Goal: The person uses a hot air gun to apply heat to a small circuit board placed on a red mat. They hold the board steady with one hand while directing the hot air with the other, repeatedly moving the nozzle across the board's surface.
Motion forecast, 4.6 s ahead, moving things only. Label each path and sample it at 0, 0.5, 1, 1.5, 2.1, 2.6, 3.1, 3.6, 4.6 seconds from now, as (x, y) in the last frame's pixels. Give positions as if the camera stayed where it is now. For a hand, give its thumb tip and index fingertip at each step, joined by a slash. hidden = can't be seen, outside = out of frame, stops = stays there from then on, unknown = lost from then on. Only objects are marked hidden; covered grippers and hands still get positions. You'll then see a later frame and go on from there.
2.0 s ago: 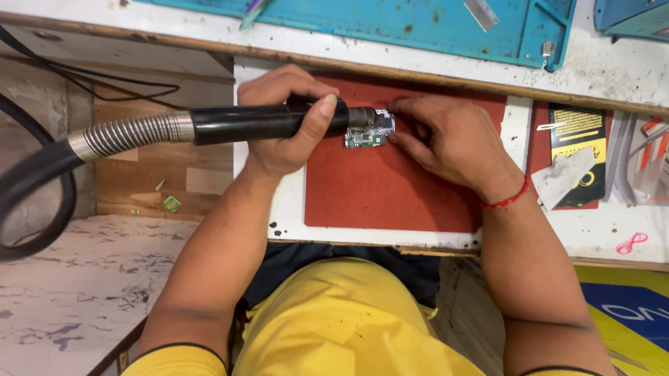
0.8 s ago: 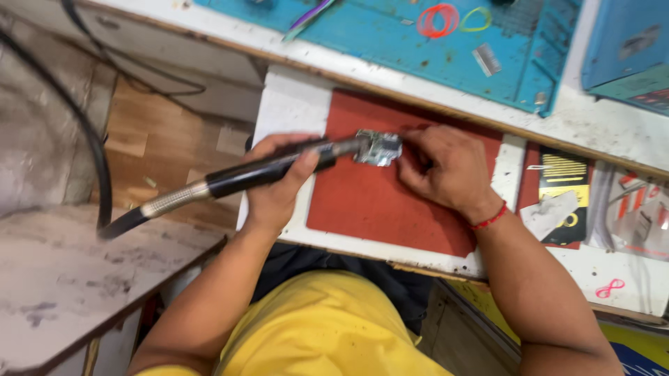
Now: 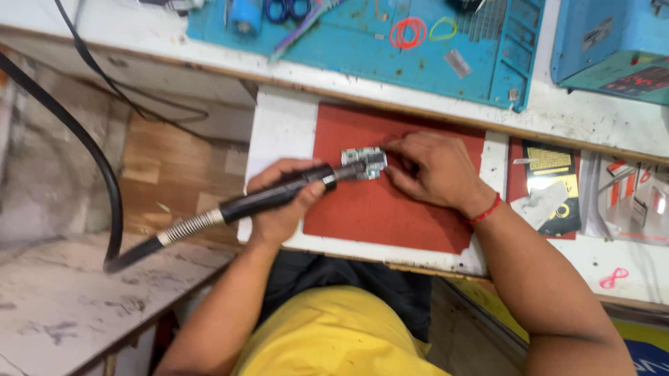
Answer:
left hand: (317, 181)/(311, 165) (320, 187)/(316, 168) (315, 188)/(307, 170) (320, 189)/(314, 168) (325, 193)/(315, 167) (325, 190)/(318, 164) (317, 177)/(306, 155) (320, 182)/(308, 159) (327, 189)/(319, 167)

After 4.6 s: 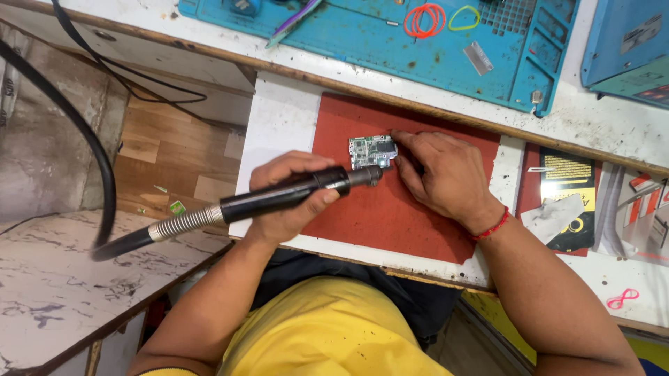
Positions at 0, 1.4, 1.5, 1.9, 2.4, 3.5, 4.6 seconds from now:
black hot air gun with hose: (275, 197) (274, 197) (266, 188) (275, 195) (269, 193) (277, 191) (263, 180)
left hand: (330, 186)/(322, 162) (330, 183)/(320, 158) (328, 181)/(318, 156) (331, 185)/(320, 158) (327, 183)/(317, 157) (330, 178)/(319, 152) (322, 174)/(317, 151)

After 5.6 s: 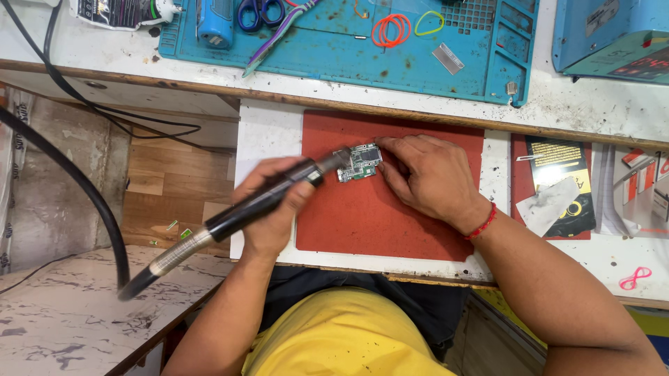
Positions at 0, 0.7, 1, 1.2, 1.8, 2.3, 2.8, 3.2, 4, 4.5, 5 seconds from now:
black hot air gun with hose: (256, 204) (258, 204) (271, 212) (267, 207) (257, 206) (253, 207) (258, 209) (253, 208) (263, 215) stops
left hand: (307, 188)/(297, 165) (311, 189)/(300, 165) (321, 198)/(309, 171) (319, 194)/(309, 171) (315, 194)/(302, 171) (311, 195)/(301, 172) (313, 195)/(302, 171) (311, 198)/(300, 174) (316, 201)/(303, 174) (318, 204)/(307, 176) (319, 204)/(309, 176)

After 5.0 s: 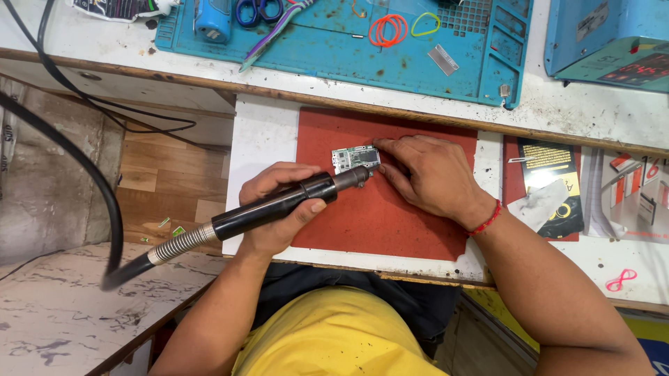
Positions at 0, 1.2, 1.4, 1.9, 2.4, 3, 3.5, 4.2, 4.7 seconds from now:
black hot air gun with hose: (266, 210) (256, 207) (261, 210) (255, 209) (257, 201) (265, 210) (262, 213) (256, 213) (251, 205)

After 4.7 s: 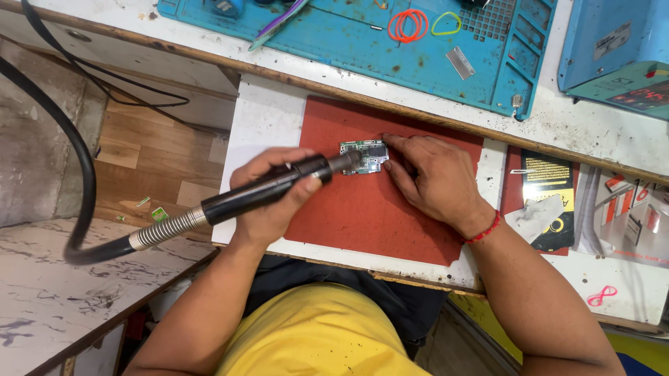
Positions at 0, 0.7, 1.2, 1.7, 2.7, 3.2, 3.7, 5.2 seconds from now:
black hot air gun with hose: (257, 193) (257, 187) (259, 191) (266, 199) (263, 192) (259, 186) (262, 192) (270, 203)
left hand: (316, 186)/(307, 159) (319, 182)/(309, 155) (318, 185)/(309, 156) (323, 190)/(315, 160) (323, 190)/(314, 161) (321, 182)/(312, 155) (322, 192)/(316, 167) (323, 199)/(316, 166)

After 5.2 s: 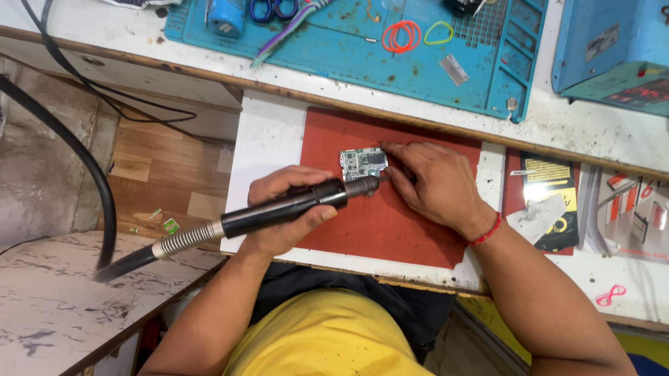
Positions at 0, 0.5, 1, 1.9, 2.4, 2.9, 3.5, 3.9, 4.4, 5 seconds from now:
black hot air gun with hose: (275, 211) (272, 209) (275, 212) (268, 202) (272, 208) (268, 206) (263, 203) (277, 213) (273, 211) (266, 204)

